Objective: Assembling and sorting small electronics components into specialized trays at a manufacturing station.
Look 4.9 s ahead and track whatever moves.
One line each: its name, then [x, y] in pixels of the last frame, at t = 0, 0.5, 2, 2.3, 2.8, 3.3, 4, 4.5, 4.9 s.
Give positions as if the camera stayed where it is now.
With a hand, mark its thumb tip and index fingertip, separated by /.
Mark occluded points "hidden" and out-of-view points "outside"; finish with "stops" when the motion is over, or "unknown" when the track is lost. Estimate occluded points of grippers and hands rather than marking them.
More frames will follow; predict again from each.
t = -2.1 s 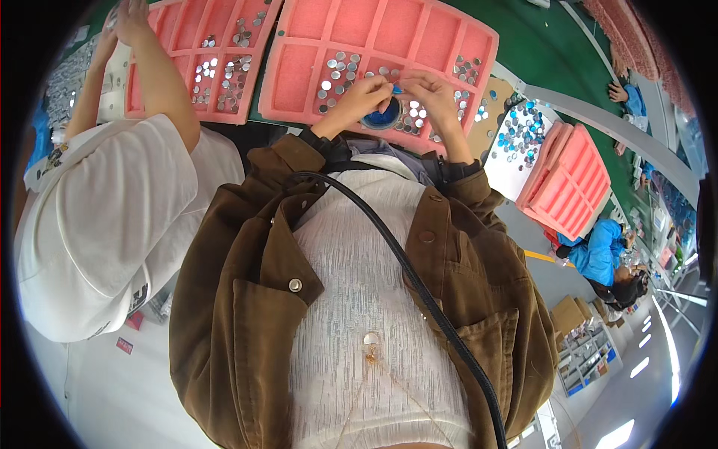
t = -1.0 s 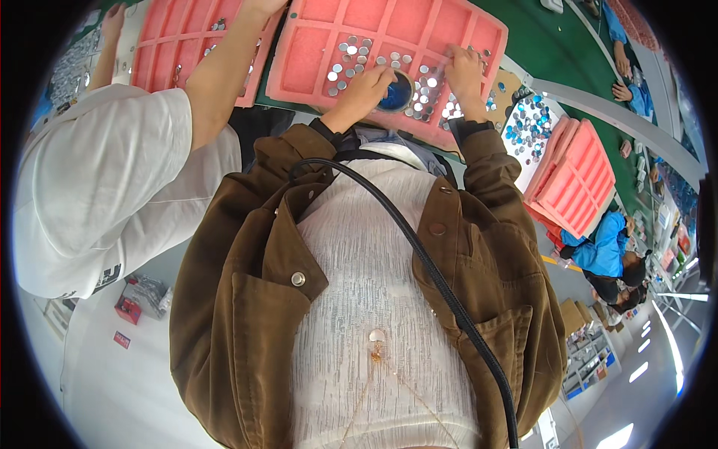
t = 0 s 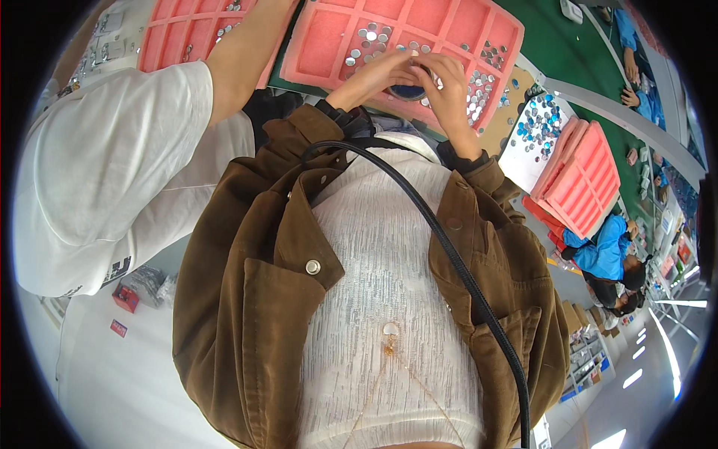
small metal disc with blue film: [412, 61] [414, 56] [465, 43] hidden hidden hidden hidden hidden hidden
left hand: [405, 47]/[419, 60] [411, 58]/[411, 69] [410, 74]/[401, 78] [408, 89]/[400, 84] [414, 80]/[404, 78] [406, 50]/[394, 48] [397, 64]/[393, 58] stops
right hand: [416, 70]/[419, 61] [416, 78]/[420, 61] [463, 39]/[461, 40] [453, 42]/[456, 41] [408, 49]/[405, 43] [429, 54]/[433, 52] [507, 99]/[497, 93] [493, 97]/[504, 94] [503, 102]/[505, 100]

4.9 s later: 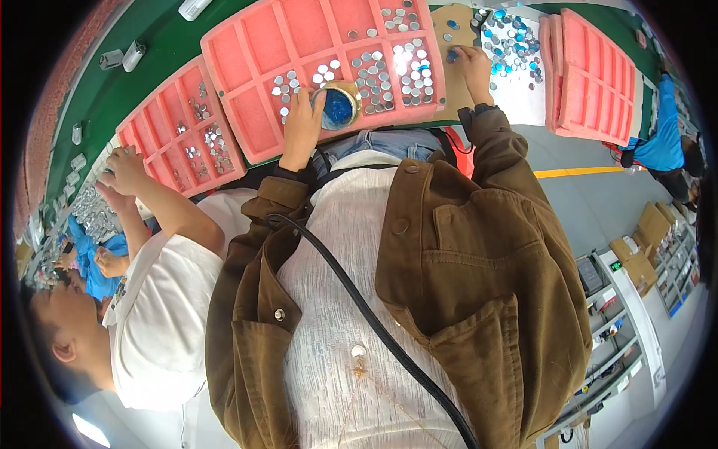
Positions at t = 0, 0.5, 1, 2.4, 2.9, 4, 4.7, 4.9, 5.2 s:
small metal disc with blue film: hidden hidden hidden hidden hidden [456, 61] [451, 56] [454, 55] [434, 40]
right hand: [457, 49]/[460, 46] [470, 53]/[476, 52] [452, 59]/[458, 55] [426, 69]/[426, 63] [404, 63]/[403, 56] [464, 58]/[484, 55] [448, 55]/[456, 49] [451, 53]/[458, 47] [425, 48]/[431, 42]

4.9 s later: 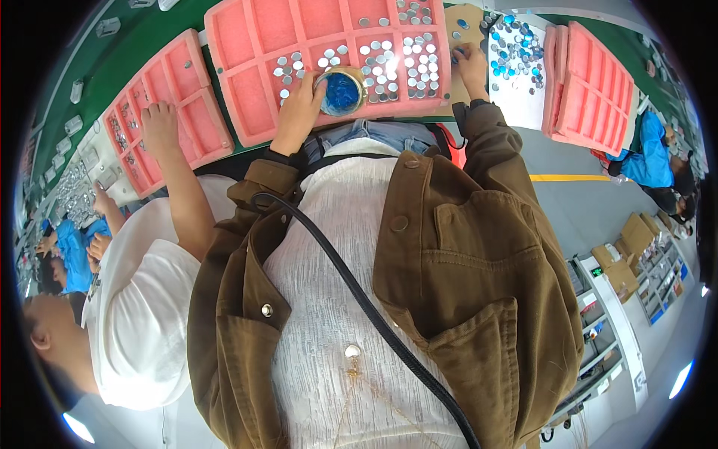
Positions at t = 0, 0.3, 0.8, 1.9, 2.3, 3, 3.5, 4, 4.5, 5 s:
small metal disc with blue film: [458, 54] [445, 36] [331, 88] [352, 66] [356, 73] hidden hidden hidden hidden hidden
left hand: [325, 86]/[317, 78] [321, 67]/[309, 58] [330, 60]/[354, 62] [345, 65]/[351, 79] [354, 82]/[355, 92] [343, 97]/[333, 96] [340, 97]/[332, 100] [342, 70]/[348, 60] [325, 55]/[340, 60] [327, 64]/[336, 77]
right hand: [455, 52]/[463, 46] [436, 43]/[441, 37] [339, 94]/[332, 87] [358, 75]/[360, 65] [361, 78]/[359, 65] [380, 11]/[375, 4] [384, 17]/[376, 12] [355, 41]/[351, 37] [346, 65]/[344, 53] [352, 48]/[348, 39]

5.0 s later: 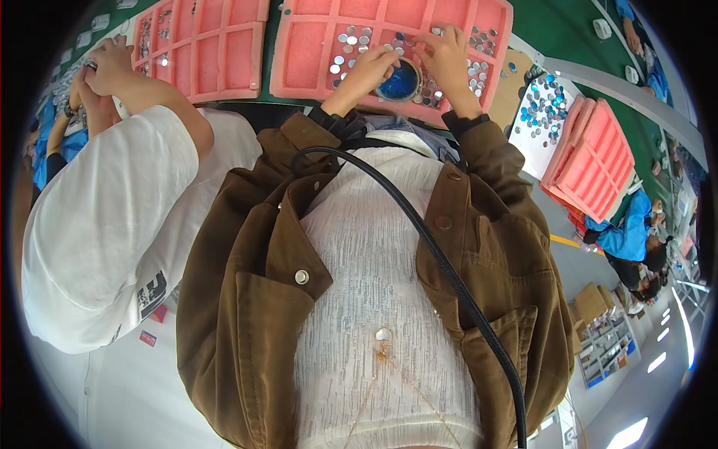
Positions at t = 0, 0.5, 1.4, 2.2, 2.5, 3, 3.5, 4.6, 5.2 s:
small metal disc with blue film: hidden [398, 37] [409, 48] [407, 50] [407, 56] [457, 34] hidden hidden hidden
small metal disc with blue film: hidden hidden hidden hidden hidden hidden hidden [385, 75] [396, 62]
left hand: [397, 51]/[398, 67] [394, 50]/[394, 63] [402, 55]/[404, 54] [406, 53]/[408, 62] [405, 58]/[403, 63] [397, 63]/[389, 61] [394, 78]/[387, 78] [378, 43]/[407, 66] [393, 54]/[387, 72]
right hand: [420, 48]/[420, 38] [409, 40]/[410, 32] [406, 68]/[413, 60] [415, 57]/[408, 51] [415, 59]/[406, 56] [454, 35]/[452, 31] [461, 33]/[456, 28] [394, 86]/[396, 76] [406, 74]/[404, 65]

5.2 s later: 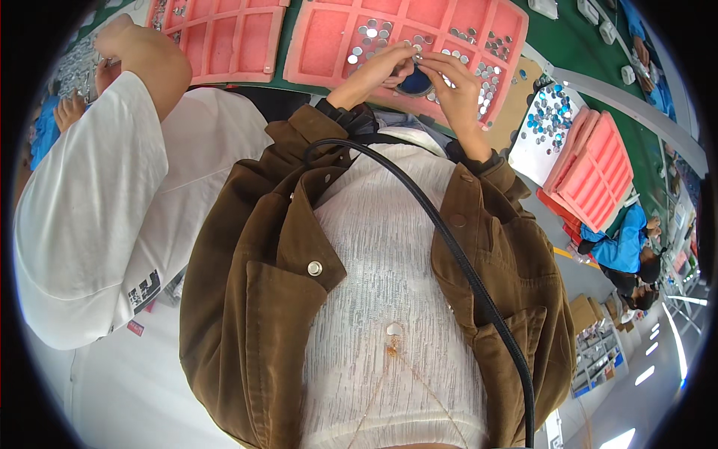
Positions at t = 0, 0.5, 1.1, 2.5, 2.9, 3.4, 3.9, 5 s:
small metal disc with blue film: [417, 57] [419, 53] [427, 62] [419, 51] [461, 29] hidden hidden hidden
small metal disc with blue film: hidden hidden hidden hidden hidden [397, 61] [394, 67] [420, 58]
left hand: [416, 49]/[407, 66] [416, 44]/[414, 57] [425, 60]/[424, 68] [413, 52]/[412, 67] [397, 43]/[414, 55] [397, 31]/[419, 48] [403, 35]/[424, 48] [412, 57]/[409, 61]
right hand: [427, 69]/[425, 61] [426, 60]/[420, 60] [433, 66]/[425, 66] [423, 62]/[422, 58] [460, 30]/[463, 26] [454, 38]/[452, 29] [419, 62]/[420, 52] [436, 57]/[427, 54]

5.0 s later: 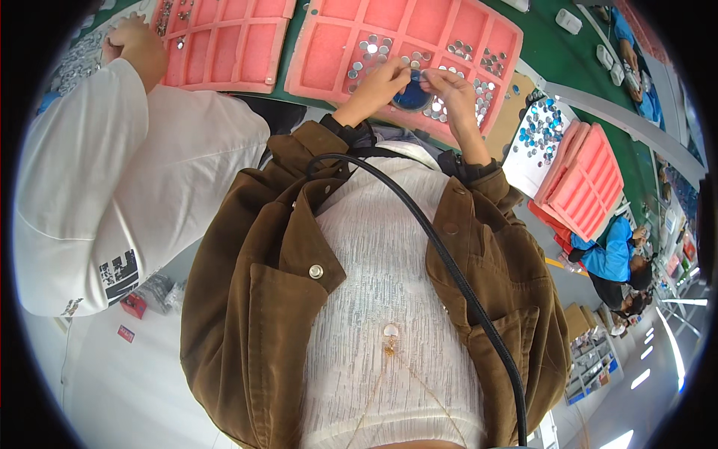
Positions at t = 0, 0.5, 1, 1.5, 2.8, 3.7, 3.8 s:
left hand: [409, 73]/[406, 77] [409, 93]/[402, 89] [415, 80]/[413, 87] [394, 51]/[416, 67] [416, 81]/[413, 91] [402, 97]/[395, 95] [408, 95]/[401, 93]
right hand: [432, 73]/[424, 70] [456, 38]/[458, 34] [465, 48]/[466, 34] [411, 94]/[410, 83] [430, 87]/[423, 80] [484, 51]/[484, 49] [529, 65]/[526, 61]

